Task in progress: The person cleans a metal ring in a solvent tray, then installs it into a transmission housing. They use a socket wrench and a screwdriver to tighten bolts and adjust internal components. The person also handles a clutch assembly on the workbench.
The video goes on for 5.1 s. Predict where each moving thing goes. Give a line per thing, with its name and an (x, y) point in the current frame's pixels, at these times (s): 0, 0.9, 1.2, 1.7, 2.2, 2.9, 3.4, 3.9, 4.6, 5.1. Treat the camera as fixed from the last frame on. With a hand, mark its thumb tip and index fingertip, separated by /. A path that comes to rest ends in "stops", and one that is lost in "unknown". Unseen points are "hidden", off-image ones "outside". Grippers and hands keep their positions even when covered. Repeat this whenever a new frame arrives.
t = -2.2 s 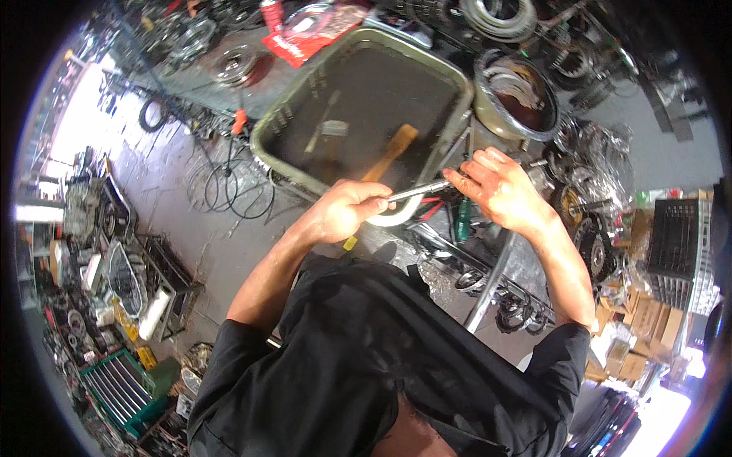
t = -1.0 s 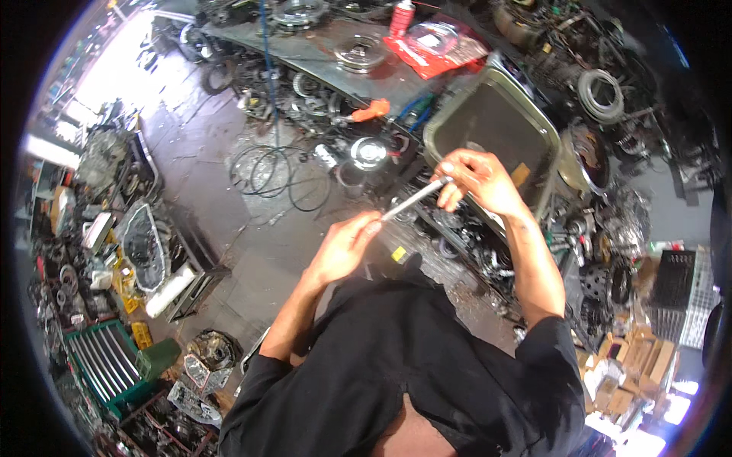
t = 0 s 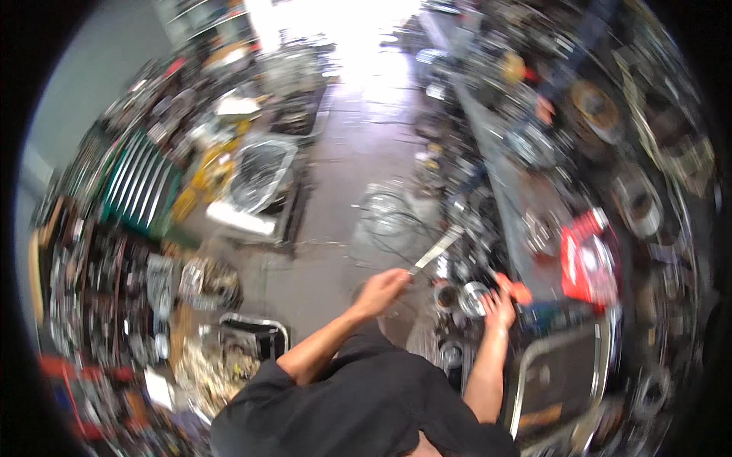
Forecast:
long steel socket extension bar: (421, 263) (270, 274) (277, 341) (284, 364) (264, 379) (263, 281) (269, 251) (296, 188) (266, 150) (269, 159)
orange air blow gun: (514, 289) (325, 242) (304, 317) (270, 315) (292, 320) (453, 211) (526, 309) hidden hidden hidden
left hand: (407, 277)/(411, 282) (262, 270)/(272, 271) (269, 336)/(275, 330) (283, 363)/(283, 357) (250, 378)/(250, 368) (250, 272)/(257, 267) (259, 235)/(268, 232) (276, 184)/(284, 183) (265, 157)/(268, 153) (269, 164)/(272, 161)
right hand: (506, 288)/(499, 289) (359, 251)/(356, 244) (330, 309)/(324, 300) (297, 310)/(285, 307) (329, 327)/(304, 339) (446, 222)/(453, 221) (516, 302)/(527, 309) (335, 184)/(330, 177) (266, 141)/(266, 139) (268, 148)/(268, 147)

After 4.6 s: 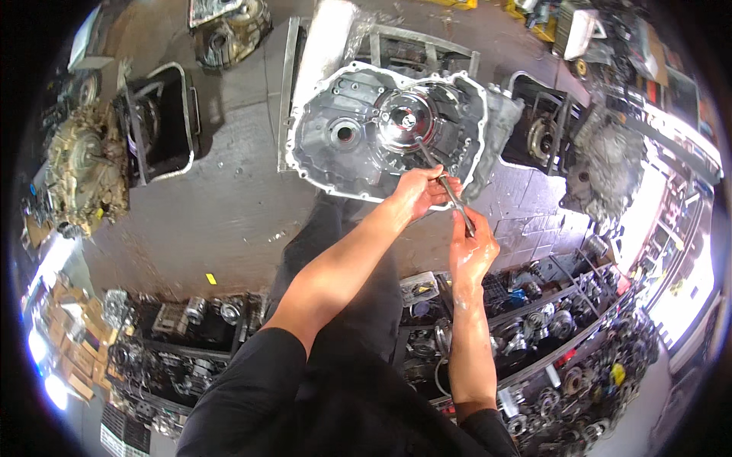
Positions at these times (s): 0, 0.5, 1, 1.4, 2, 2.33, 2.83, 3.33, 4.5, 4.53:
long steel socket extension bar: (447, 187) (440, 158) (439, 159) (437, 154) (440, 151) (439, 152) (442, 154) (439, 153) stops
left hand: (439, 165)/(446, 174) (433, 146)/(439, 152) (432, 147)/(439, 154) (425, 139)/(435, 145) (431, 140)/(438, 146) (435, 140)/(437, 146) (434, 137)/(437, 146) (431, 134)/(438, 146) stops
right hand: (460, 215)/(467, 210) (458, 176)/(462, 173) (454, 177)/(460, 174) (457, 171)/(462, 177) (457, 166)/(465, 168) (457, 172)/(468, 169) (455, 163)/(465, 167) (457, 159)/(465, 171) (454, 167)/(462, 175) (454, 168)/(462, 176)

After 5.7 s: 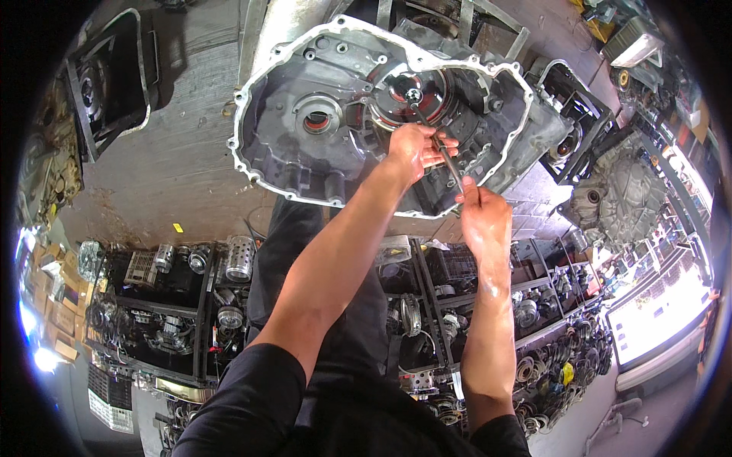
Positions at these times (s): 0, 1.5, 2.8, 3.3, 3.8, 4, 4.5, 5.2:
long steel socket extension bar: (444, 153) (448, 167) (451, 161) (456, 161) (454, 165) (454, 161) (453, 160) (459, 156)
right hand: (464, 184)/(470, 192) (466, 198)/(472, 205) (460, 188)/(474, 183) (463, 185)/(474, 176) (458, 187)/(470, 179) (461, 185)/(477, 178) (460, 187)/(472, 170) (463, 180)/(477, 172)

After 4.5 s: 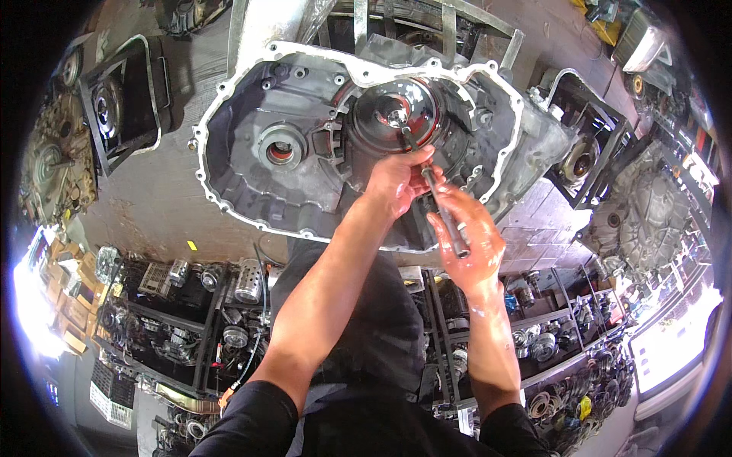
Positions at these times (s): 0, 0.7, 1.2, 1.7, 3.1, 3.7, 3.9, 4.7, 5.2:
right hand: (436, 218)/(446, 198) (438, 210)/(452, 200) (438, 208)/(450, 193) (437, 215)/(454, 197) (438, 211)/(448, 198) (444, 203)/(463, 196) (440, 205)/(452, 192) (447, 210)/(451, 202) (447, 210)/(451, 201)

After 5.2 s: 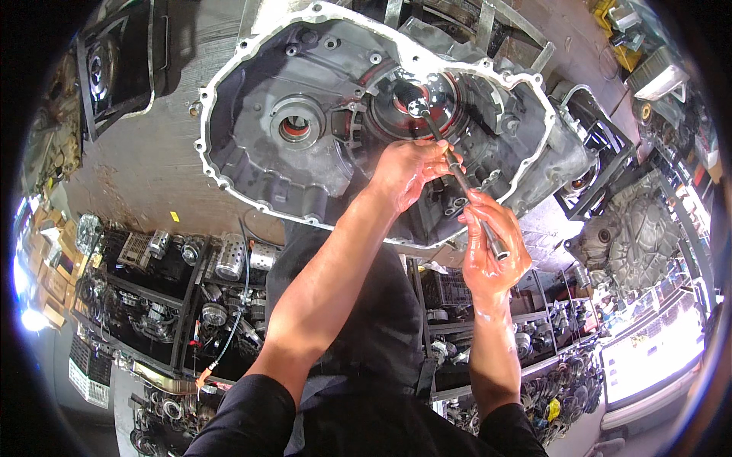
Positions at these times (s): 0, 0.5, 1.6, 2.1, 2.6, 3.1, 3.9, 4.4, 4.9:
long steel socket extension bar: (461, 179) (467, 171) (469, 171) (468, 172) (456, 175) (455, 176) (459, 173) (453, 169) (457, 163)
left hand: (442, 141)/(451, 145) (439, 137)/(454, 141) (449, 127)/(461, 137) (450, 132)/(456, 138) (451, 137)/(451, 144) (447, 135)/(448, 147) (453, 131)/(451, 140) (451, 135)/(451, 147) (465, 135)/(455, 146)
right hand: (469, 213)/(477, 206) (476, 200)/(491, 200) (476, 200)/(494, 194) (471, 201)/(491, 201) (466, 201)/(489, 180) (463, 205)/(478, 203) (469, 200)/(485, 194) (477, 205)/(487, 205) (474, 200)/(490, 213)

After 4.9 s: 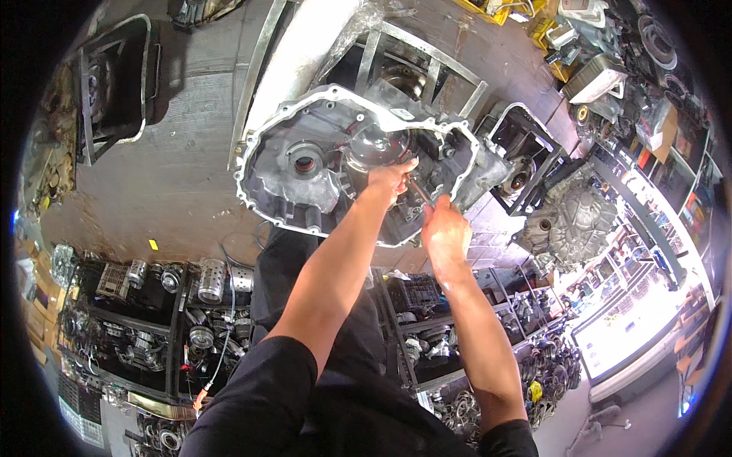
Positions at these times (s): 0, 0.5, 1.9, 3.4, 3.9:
left hand: (417, 161)/(409, 169) (405, 162)/(409, 167) (486, 249)/(484, 237) (552, 235)/(545, 235) (545, 234)/(531, 236)
right hand: (426, 207)/(438, 214) (424, 199)/(432, 213) (546, 259)/(542, 258) unknown

